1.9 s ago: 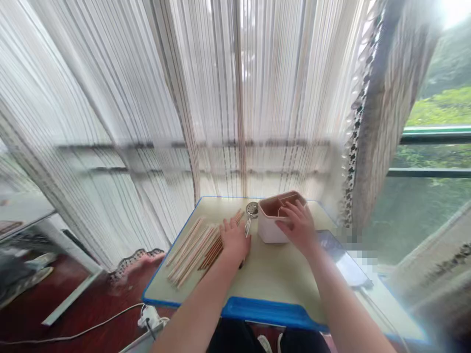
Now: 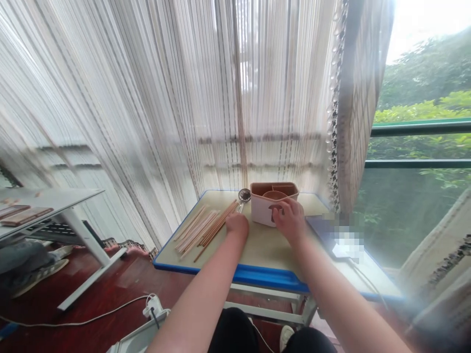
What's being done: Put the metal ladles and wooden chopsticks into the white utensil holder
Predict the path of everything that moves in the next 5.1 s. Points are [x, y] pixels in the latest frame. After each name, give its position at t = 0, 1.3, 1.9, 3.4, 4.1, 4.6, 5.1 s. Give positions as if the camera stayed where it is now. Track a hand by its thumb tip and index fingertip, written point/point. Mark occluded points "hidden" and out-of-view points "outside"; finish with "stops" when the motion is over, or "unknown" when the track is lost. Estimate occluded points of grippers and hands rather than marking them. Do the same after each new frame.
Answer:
metal slotted ladle: [241, 203] [241, 203] [242, 210] [243, 213] [243, 211] [243, 210] [243, 205]
left hand: [242, 219]/[239, 218] [248, 210]/[247, 203] [225, 210]/[233, 209] [230, 211]/[235, 214] [234, 212]/[236, 216] [234, 212]/[235, 217] unknown
right hand: [278, 211]/[278, 205] [292, 205]/[302, 197] [247, 225]/[245, 222] [253, 233]/[252, 227] [253, 228]/[256, 231] [252, 229]/[254, 233] [253, 223]/[251, 226]

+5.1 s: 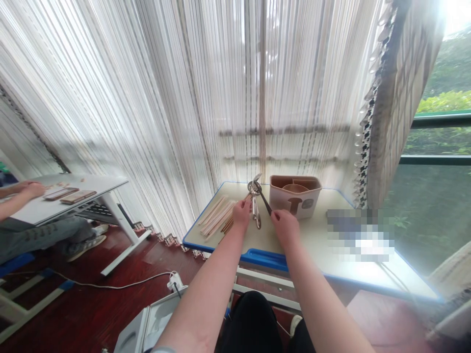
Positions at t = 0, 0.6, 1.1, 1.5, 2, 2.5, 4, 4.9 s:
metal slotted ladle: [263, 196] [245, 206] [246, 201] [248, 199] [288, 163] [317, 152] [315, 159] [313, 167]
right hand: [274, 213]/[271, 217] [263, 218]/[262, 223] [269, 218]/[267, 213] [268, 216]/[266, 218] [298, 188]/[297, 185] [323, 176]/[320, 173] [312, 186]/[314, 180] [313, 185]/[311, 184]

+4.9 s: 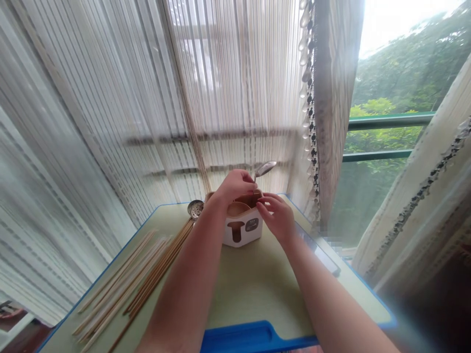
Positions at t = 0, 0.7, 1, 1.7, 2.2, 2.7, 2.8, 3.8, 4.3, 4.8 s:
metal slotted ladle: [256, 179] [266, 181] [271, 185] stops
metal slotted ladle: [195, 216] [195, 216] [195, 216] [195, 216] [195, 216] [195, 216] [195, 216] [206, 235] stops
left hand: [259, 186]/[254, 185] [267, 191]/[267, 185] [271, 195]/[272, 189] [271, 194]/[274, 189] [234, 172]/[231, 167] [148, 251]/[161, 241] [149, 250]/[163, 244] [162, 250]/[161, 238] [168, 250]/[170, 239] [187, 246]/[186, 239]
right hand: [259, 204]/[258, 201] [268, 201]/[263, 201] [270, 203]/[264, 201] [272, 206]/[266, 202] [278, 206]/[273, 203] [216, 267]/[218, 252] [193, 283]/[197, 264] [221, 274]/[217, 274] [227, 260]/[224, 258] [223, 265]/[222, 259]

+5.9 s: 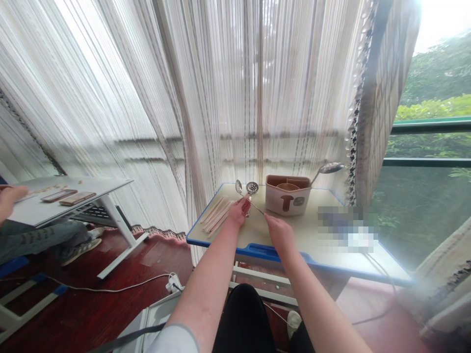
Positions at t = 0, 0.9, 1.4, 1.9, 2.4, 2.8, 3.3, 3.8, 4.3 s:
metal slotted ladle: [251, 203] [247, 199] [287, 162] [300, 155] [309, 149] [309, 159] [310, 168] [315, 175] [317, 177]
left hand: [245, 198]/[246, 199] [248, 196]/[248, 196] [295, 153]/[290, 151] [313, 142]/[308, 141] [320, 144]/[315, 142] [319, 158]/[315, 156] [316, 173]/[313, 173] [318, 181]/[316, 180] [320, 181]/[319, 180]
right hand: [271, 224]/[263, 215] [272, 222]/[265, 216] [301, 191]/[300, 183] [305, 180]/[304, 172] [323, 184]/[323, 179] [320, 186]/[322, 183] [332, 189]/[331, 188] [335, 189]/[332, 190] [329, 187]/[327, 189]

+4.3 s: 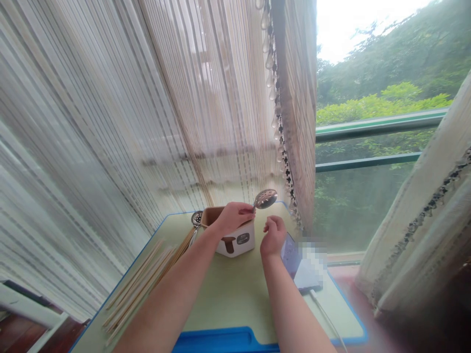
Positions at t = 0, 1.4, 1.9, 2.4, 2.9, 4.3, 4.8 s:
metal slotted ladle: [197, 226] [197, 226] [197, 226] [197, 226] [202, 237] [190, 229] [192, 228]
left hand: [255, 216]/[257, 212] [180, 219]/[179, 222] [175, 236]/[176, 235] [166, 235]/[176, 236] [181, 235]/[186, 234] [179, 236]/[182, 235] [179, 237]/[182, 231]
right hand: [269, 219]/[268, 220] [215, 268]/[210, 266] [206, 276]/[197, 275] [177, 280]/[177, 271] [199, 264]/[203, 260] [189, 267]/[187, 262] [191, 266]/[190, 254]

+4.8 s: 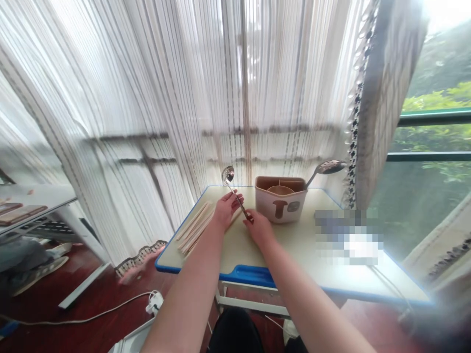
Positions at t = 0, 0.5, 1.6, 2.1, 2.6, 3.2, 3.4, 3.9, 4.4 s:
metal slotted ladle: [237, 195] [241, 194] [296, 146] [301, 151] [307, 151] [311, 159] [316, 168] [316, 172] [316, 172]
left hand: [237, 194]/[238, 191] [239, 195]/[240, 189] [303, 141]/[301, 140] [306, 147]/[305, 146] [311, 148]/[310, 147] [314, 166]/[313, 169] [314, 174]/[315, 176] [312, 177]/[311, 181] [317, 177]/[314, 182]
right hand: [246, 220]/[244, 211] [246, 220]/[246, 213] [295, 176]/[295, 169] [298, 183]/[299, 175] [303, 183]/[303, 175] [322, 189]/[317, 189] [323, 190]/[318, 192] [320, 190]/[314, 192] unknown

